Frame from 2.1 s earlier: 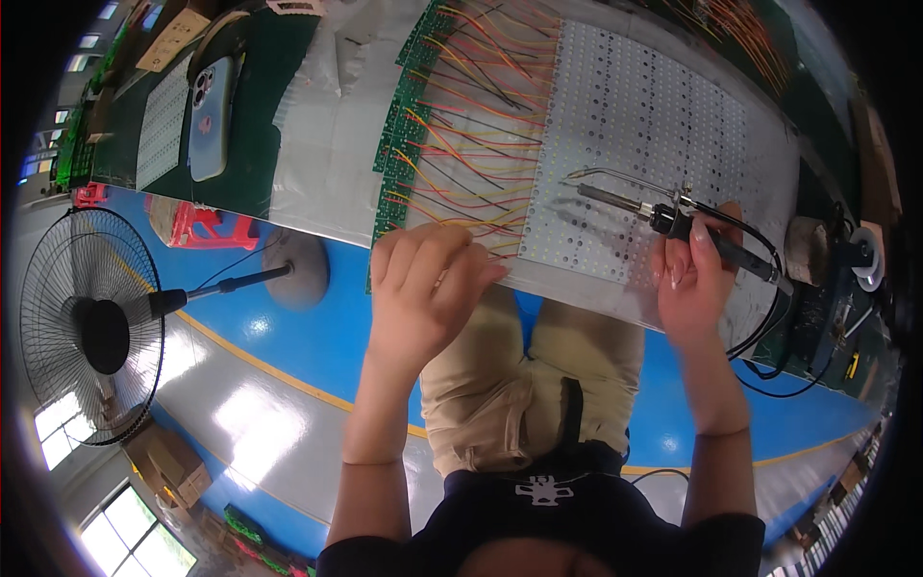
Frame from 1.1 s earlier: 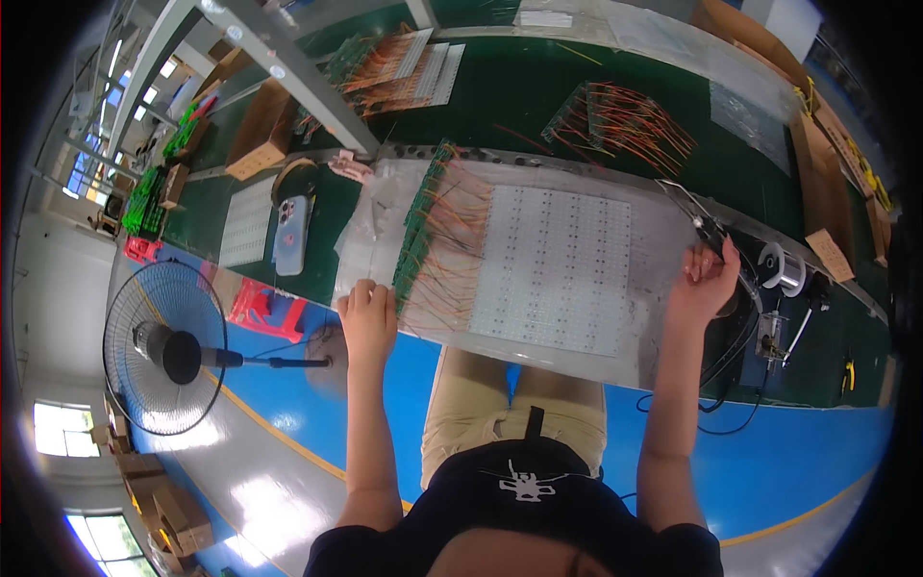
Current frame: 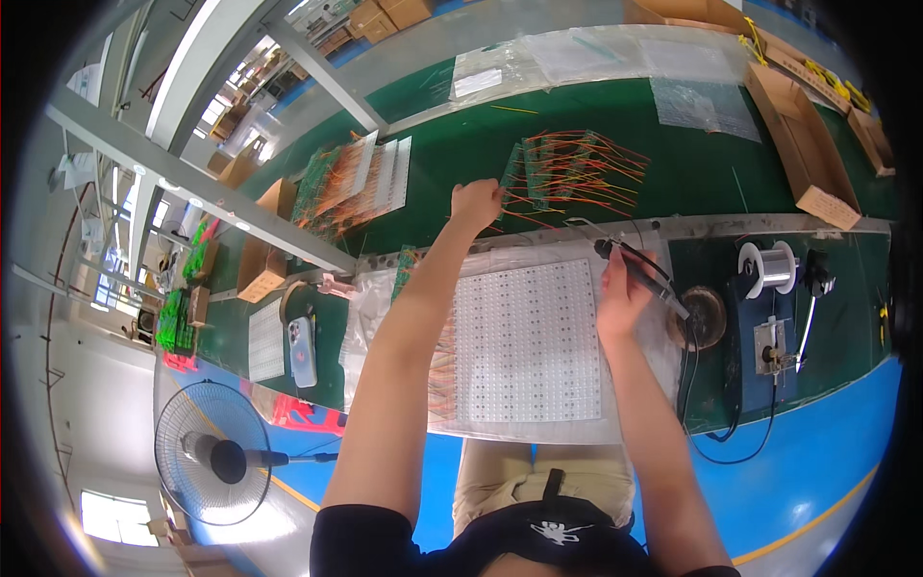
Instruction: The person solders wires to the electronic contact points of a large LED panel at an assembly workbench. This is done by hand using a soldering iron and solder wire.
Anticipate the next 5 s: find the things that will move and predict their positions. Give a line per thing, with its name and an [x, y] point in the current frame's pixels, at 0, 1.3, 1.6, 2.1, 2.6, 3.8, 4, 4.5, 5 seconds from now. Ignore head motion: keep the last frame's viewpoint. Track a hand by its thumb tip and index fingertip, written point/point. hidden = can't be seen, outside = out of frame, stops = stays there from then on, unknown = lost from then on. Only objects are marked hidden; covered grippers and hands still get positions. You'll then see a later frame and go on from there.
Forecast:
soldering iron with solder feed tube: [629, 265] [616, 252] [616, 255] [611, 256] [612, 253] [602, 267] [576, 257] [550, 263] [545, 261]
green circuit board strip with wires: [512, 173] [433, 364] [431, 373] [423, 373] [387, 390] [429, 350] stops
left hand: [501, 189]/[490, 197] [423, 363]/[425, 353] [440, 339]/[448, 328] [416, 341]/[420, 335] [351, 394]/[340, 394] [464, 291]/[466, 291] [457, 288]/[456, 296] [457, 295]/[448, 302] [453, 286]/[450, 287]
right hand: [615, 253]/[620, 258] [617, 250]/[618, 254] [618, 251]/[618, 253] [614, 252]/[615, 253] [612, 249]/[616, 251] [608, 258]/[609, 268] [582, 247]/[585, 267] [553, 257]/[557, 262] [550, 258]/[550, 259]

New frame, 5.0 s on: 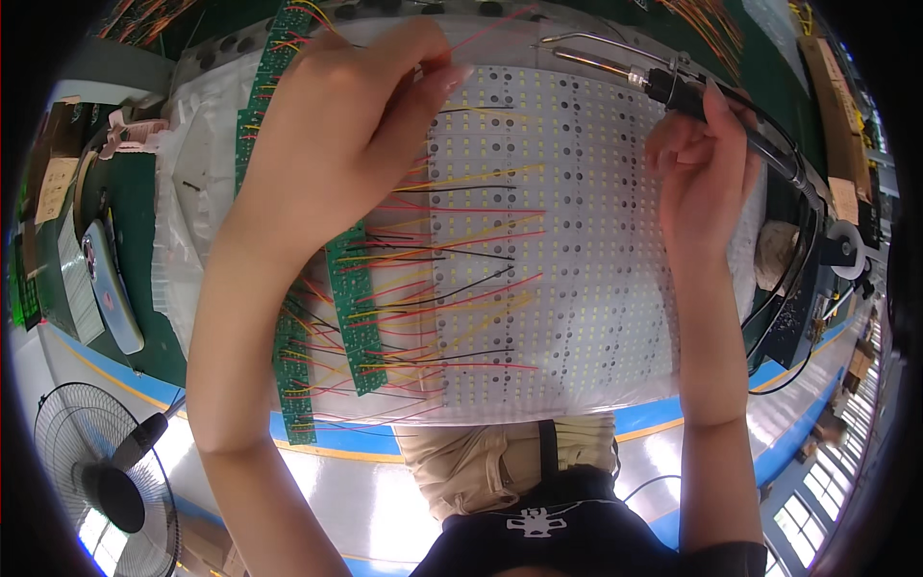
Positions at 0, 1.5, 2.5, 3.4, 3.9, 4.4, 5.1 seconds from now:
soldering iron with solder feed tube: [689, 98] [670, 98] [667, 102] [667, 102] [670, 100] [669, 103] [663, 103]
left hand: [440, 77]/[428, 80] [425, 84]/[418, 79] [423, 82]/[417, 79] [423, 85]/[413, 81] [423, 85]/[413, 82] [429, 79]/[411, 83] [415, 82]/[407, 81]
right hand: [715, 102]/[697, 99] [691, 92]/[679, 90] [686, 94]/[675, 94] [681, 96]/[680, 99] [687, 94]/[685, 107] [690, 92]/[689, 104] [681, 92]/[685, 105]

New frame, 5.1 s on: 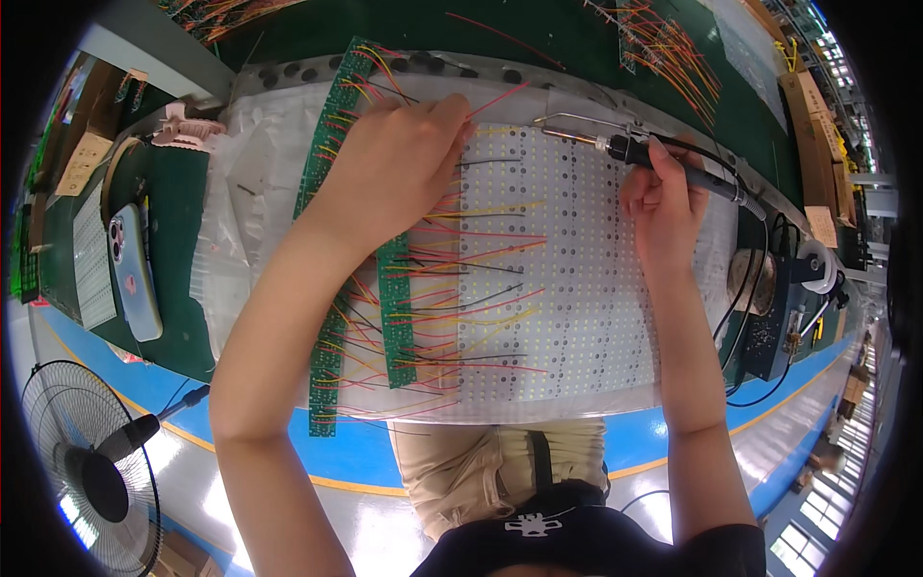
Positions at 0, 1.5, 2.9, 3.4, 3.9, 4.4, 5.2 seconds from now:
left hand: [452, 132]/[446, 130] [460, 131]/[452, 131] [450, 123]/[450, 115] [443, 115]/[456, 105] [468, 131]/[493, 125] [475, 142]/[478, 136] [459, 146]/[472, 142]

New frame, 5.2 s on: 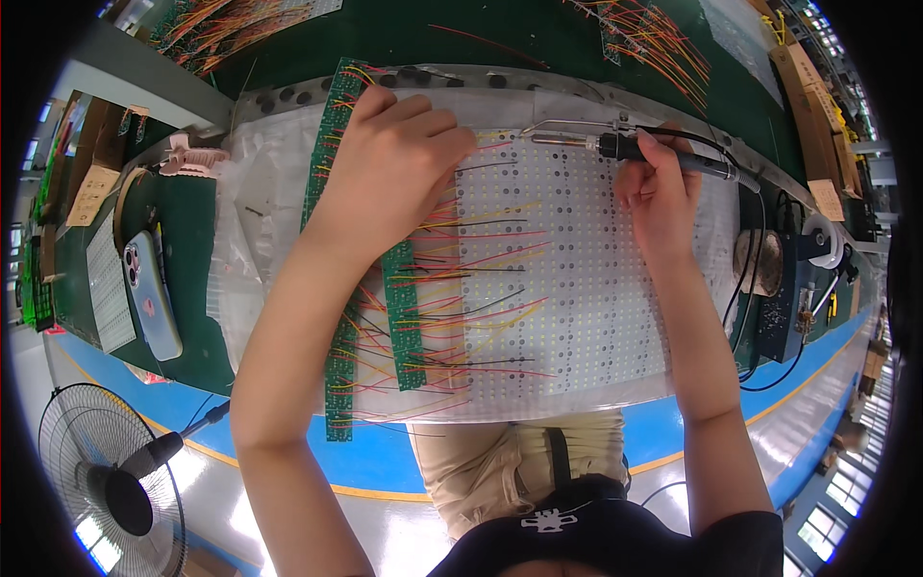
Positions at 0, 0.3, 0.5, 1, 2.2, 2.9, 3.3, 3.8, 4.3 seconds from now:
soldering iron with solder feed tube: [632, 149] [631, 151] [630, 151] [628, 151] [633, 149] [662, 129] [668, 148] stops
left hand: [451, 154]/[463, 149] [449, 154]/[461, 149] [447, 156]/[461, 149] [444, 157]/[461, 149] [442, 159]/[463, 147] [467, 151]/[473, 133] [436, 130]/[436, 122] [380, 190]/[351, 193] [370, 204]/[354, 204]
right hand: [647, 138]/[648, 142] [643, 138]/[645, 146] [642, 139]/[645, 148] [639, 138]/[643, 146] [645, 136]/[650, 148] [677, 127]/[674, 130] [688, 136]/[673, 145] [683, 134]/[672, 158] [682, 133]/[669, 152]

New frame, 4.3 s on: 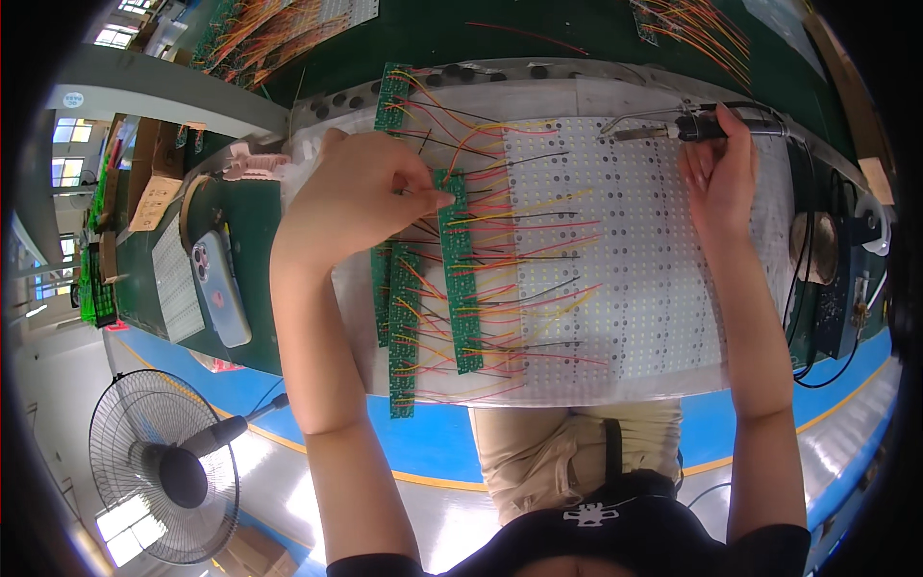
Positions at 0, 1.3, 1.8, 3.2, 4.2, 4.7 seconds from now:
green circuit board strip with wires: [459, 270] [428, 216] [426, 240] stops
left hand: [427, 197]/[412, 198] [458, 149]/[467, 123] [453, 144]/[463, 118] [462, 151]/[465, 136] [491, 153]/[488, 144] [486, 144]/[494, 140]

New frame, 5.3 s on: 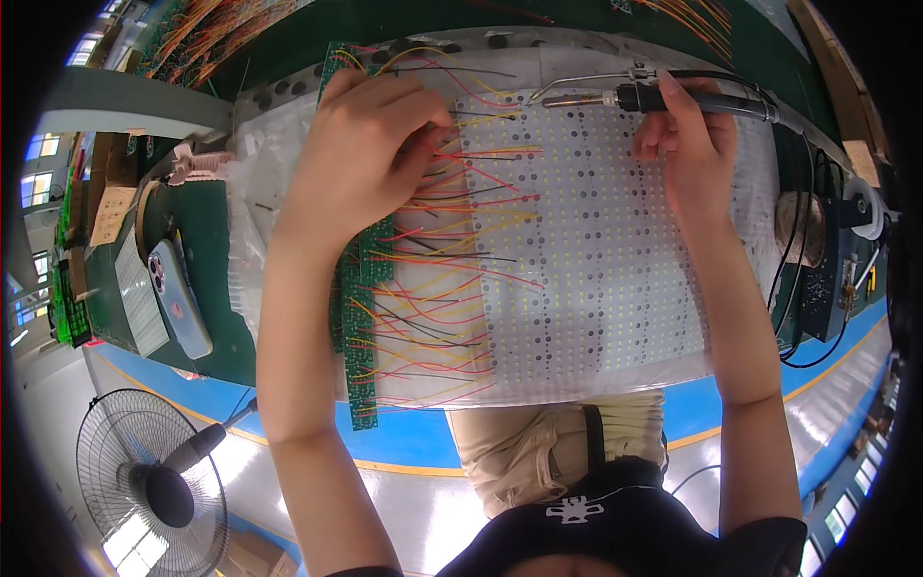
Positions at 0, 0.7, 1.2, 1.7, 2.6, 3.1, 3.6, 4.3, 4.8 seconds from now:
left hand: [431, 128]/[437, 127] [425, 132]/[431, 127] [423, 133]/[434, 127] [422, 130]/[433, 124] [423, 130]/[433, 124] [425, 130]/[432, 125] [423, 130]/[434, 124] [433, 130]/[450, 113] [424, 117]/[449, 89]

